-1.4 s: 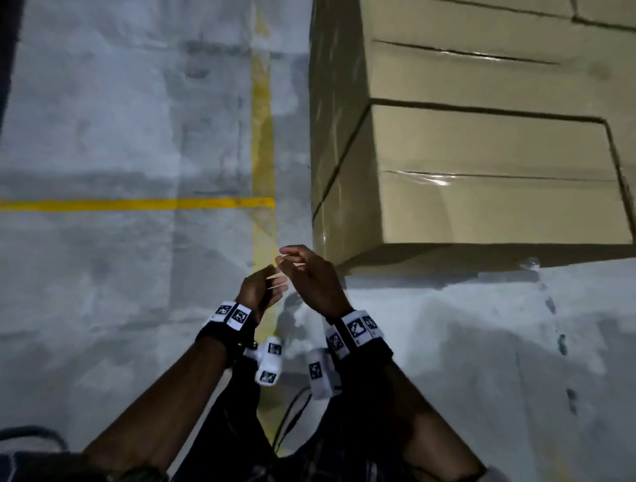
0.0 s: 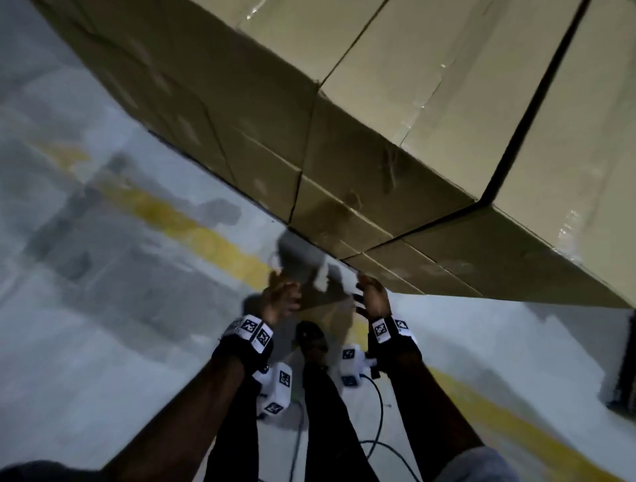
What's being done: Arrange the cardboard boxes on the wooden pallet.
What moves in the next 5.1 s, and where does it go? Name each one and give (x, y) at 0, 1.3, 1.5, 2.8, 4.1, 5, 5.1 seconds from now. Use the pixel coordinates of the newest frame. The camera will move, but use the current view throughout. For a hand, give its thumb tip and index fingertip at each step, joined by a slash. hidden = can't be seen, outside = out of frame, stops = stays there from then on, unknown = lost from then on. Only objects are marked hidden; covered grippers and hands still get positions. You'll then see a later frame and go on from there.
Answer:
taped brown cardboard box: (571, 169) (571, 169) (571, 169) (571, 169) (553, 215) hidden hidden
left hand: (295, 285)/(299, 288) (340, 260)/(362, 264) (338, 255)/(358, 264) (330, 263)/(360, 256) (365, 227)/(404, 240) (202, 197)/(210, 209) (191, 188)/(200, 200)
right hand: (359, 287)/(354, 282) (438, 285)/(430, 277) (437, 285)/(430, 278) (451, 288)/(443, 280) (501, 293)/(496, 281) (269, 240)/(266, 245) (263, 228)/(252, 231)

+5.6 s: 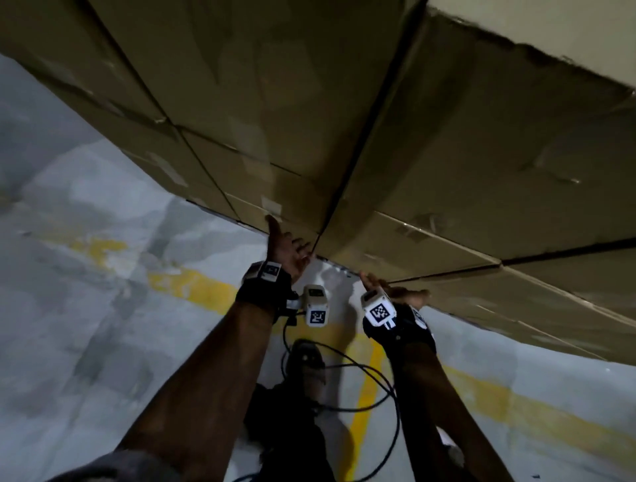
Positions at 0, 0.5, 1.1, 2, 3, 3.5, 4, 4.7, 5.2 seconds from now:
left hand: (271, 214)/(293, 233) (251, 183)/(287, 211) (188, 184)/(212, 205) (111, 126)/(168, 161) outside/(58, 55) unknown
right hand: (424, 287)/(378, 281) (424, 260)/(393, 255) (358, 253)/(329, 264) (285, 203)/(254, 201) (251, 148)/(210, 155) unknown

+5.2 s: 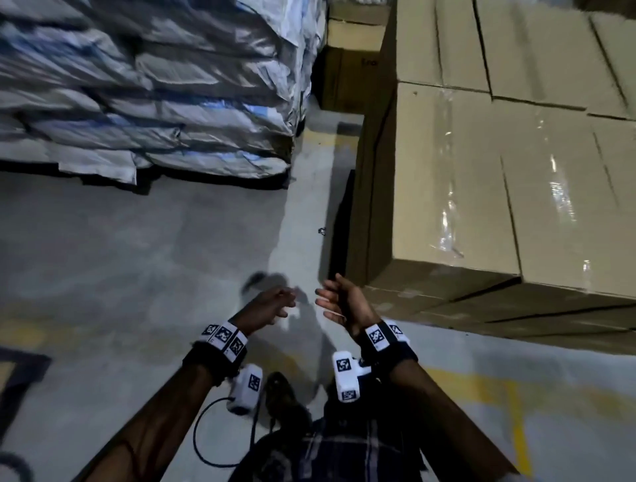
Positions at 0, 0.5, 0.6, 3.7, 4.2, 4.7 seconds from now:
left hand: (296, 290)/(296, 296) (250, 200)/(252, 200) (254, 182)/(256, 182) (370, 164)/(368, 160) (348, 129)/(361, 137) (357, 127)/(368, 138)
right hand: (335, 275)/(321, 283) (312, 205)/(298, 207) (314, 196)/(302, 199) (365, 270)/(362, 280) (346, 158)/(350, 162) (369, 153)/(376, 163)

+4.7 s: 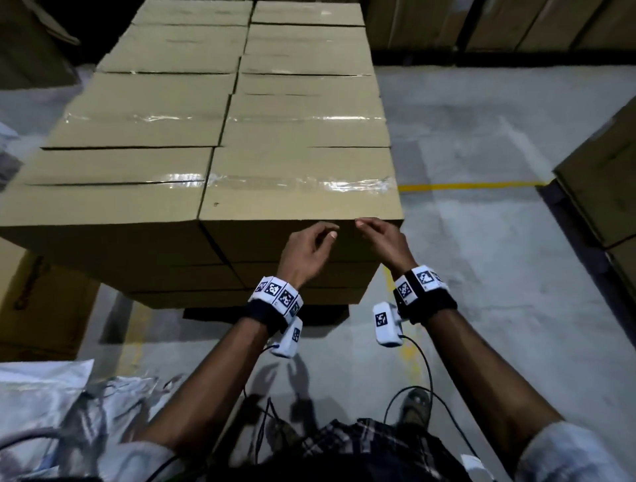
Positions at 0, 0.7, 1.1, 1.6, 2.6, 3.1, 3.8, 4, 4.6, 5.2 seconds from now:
left hand: (333, 232)/(337, 225) (524, 193)/(516, 192) (518, 134)/(503, 141) (489, 66)/(484, 73) outside outside outside outside outside (284, 17)/(272, 4)
right hand: (355, 222)/(353, 221) (519, 183)/(509, 184) (516, 131)/(508, 133) (489, 71)/(485, 71) outside outside outside outside outside/(272, 2) (258, 19)/(272, 33)

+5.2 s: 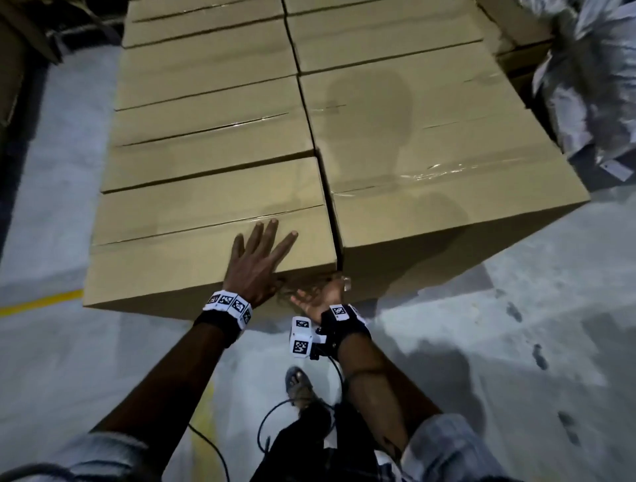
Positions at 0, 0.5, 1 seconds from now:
left hand: (280, 285)/(290, 231) (290, 275)/(291, 224) (287, 277)/(291, 225)
right hand: (340, 272)/(314, 284) (337, 262)/(311, 272) (353, 272)/(338, 277)

